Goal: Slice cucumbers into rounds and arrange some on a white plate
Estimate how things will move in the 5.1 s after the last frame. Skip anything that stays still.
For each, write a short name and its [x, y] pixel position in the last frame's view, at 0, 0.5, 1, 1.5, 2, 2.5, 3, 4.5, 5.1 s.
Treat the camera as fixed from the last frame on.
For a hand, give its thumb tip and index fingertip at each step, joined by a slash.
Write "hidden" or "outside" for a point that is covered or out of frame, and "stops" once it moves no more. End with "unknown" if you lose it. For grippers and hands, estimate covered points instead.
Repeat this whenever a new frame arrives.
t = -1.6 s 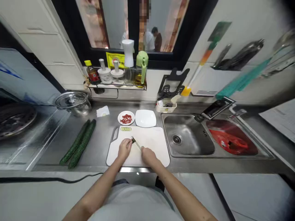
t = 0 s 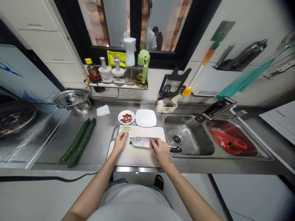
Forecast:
kitchen knife with black handle: [150, 144] [151, 145] [152, 146] [152, 147] [152, 147] [152, 142] [143, 142] [136, 145] [135, 142]
round cucumber slice: [138, 139] [139, 140] [133, 131] [132, 129] stops
left hand: [127, 133]/[129, 134] [137, 139]/[139, 139] [133, 131]/[132, 130] [130, 128]/[132, 127] [130, 128]/[131, 129] [128, 134]/[129, 133] [132, 141]/[133, 140] [131, 142]/[133, 142] [131, 142]/[133, 143]
right hand: [155, 146]/[151, 140] [155, 146]/[151, 140] [157, 149]/[152, 143] [158, 149]/[153, 144] [157, 149]/[153, 144] [157, 146]/[153, 141] [146, 146]/[146, 148] [142, 151]/[140, 151] [140, 148]/[137, 148]

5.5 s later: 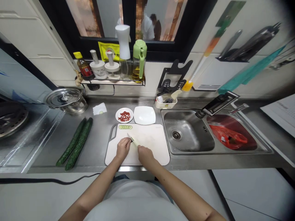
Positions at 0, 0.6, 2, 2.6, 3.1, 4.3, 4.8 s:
kitchen knife with black handle: [136, 144] [135, 142] [135, 142] [135, 141] [133, 140] [133, 139] [137, 143]
right hand: [141, 151]/[139, 151] [140, 149]/[138, 148] [140, 148]/[138, 147] [140, 147]/[137, 146] [139, 146]/[137, 145] [139, 144]/[136, 143] [144, 149]/[140, 148]

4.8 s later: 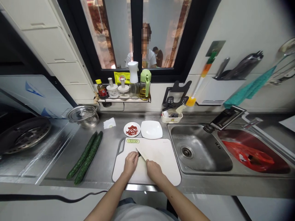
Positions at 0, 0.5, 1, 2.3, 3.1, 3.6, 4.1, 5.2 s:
kitchen knife with black handle: [144, 158] [147, 162] [151, 159] [156, 162] [157, 163] [157, 161] [156, 155] [148, 156]
round cucumber slice: hidden hidden hidden [145, 153] [140, 142] stops
left hand: [137, 155]/[139, 155] [137, 155]/[139, 155] [136, 154]/[137, 153] [143, 151]/[143, 151] [137, 140]/[139, 140] [137, 139]/[138, 140] [132, 149]/[133, 150] [139, 156]/[140, 154]
right hand: [151, 165]/[147, 164] [155, 170]/[151, 169] [159, 166]/[156, 166] [161, 163]/[155, 157] [165, 165]/[158, 158] [164, 164]/[157, 156] [163, 160]/[159, 154] [152, 162]/[152, 164]

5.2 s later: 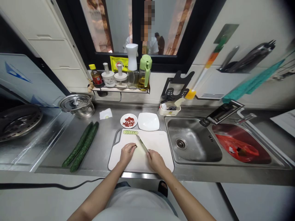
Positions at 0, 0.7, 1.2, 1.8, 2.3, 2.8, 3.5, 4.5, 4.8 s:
kitchen knife with black handle: [145, 147] [140, 149] [140, 149] stops
right hand: [148, 153]/[148, 154] [145, 154]/[143, 155] [145, 155]/[143, 155] [143, 155]/[140, 154] [143, 156]/[140, 156] [142, 154]/[139, 153] [141, 153]/[139, 152] [142, 154]/[140, 153] [143, 155]/[140, 154]

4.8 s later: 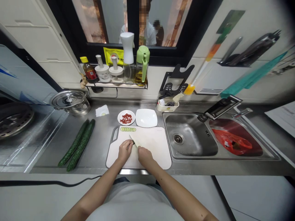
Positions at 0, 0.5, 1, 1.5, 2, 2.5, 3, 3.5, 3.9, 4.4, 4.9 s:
kitchen knife with black handle: [136, 144] [135, 144] [134, 142] [139, 148] [135, 142] [136, 144] [140, 149] [141, 152] [145, 149] [150, 148] [149, 149]
left hand: [132, 143]/[134, 143] [132, 143]/[134, 143] [132, 143]/[134, 143] [132, 143]/[133, 143] [132, 143]/[133, 143] [132, 143]/[133, 143] [132, 143]/[133, 143] [132, 143]/[133, 142] [123, 139]/[124, 136] [130, 135]/[131, 134] [139, 145]/[139, 144]
right hand: [141, 152]/[138, 151] [141, 151]/[138, 150] [137, 146]/[136, 145] [145, 155]/[142, 154] [140, 148]/[138, 147] [142, 150]/[139, 149] [146, 157]/[143, 155] [148, 161]/[145, 158] [151, 157]/[149, 156] [155, 152]/[151, 145] [152, 152]/[147, 145]

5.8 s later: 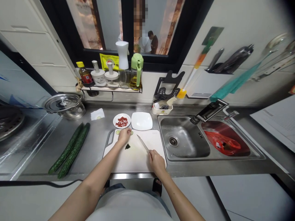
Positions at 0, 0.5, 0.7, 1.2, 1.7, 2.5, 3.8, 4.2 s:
dark green cucumber end piece: [128, 147] [128, 147] [128, 147] [126, 145] [95, 131] stops
round cucumber slice: [131, 133] [132, 133] [131, 133] [132, 133] [132, 133] [132, 133] [132, 139] [125, 145]
left hand: [130, 132]/[131, 131] [130, 131]/[130, 134] [129, 132]/[130, 132] [127, 147]/[129, 142] [99, 132]/[95, 127] [127, 135]/[127, 132] [131, 138]/[130, 138] [124, 144]/[124, 144]

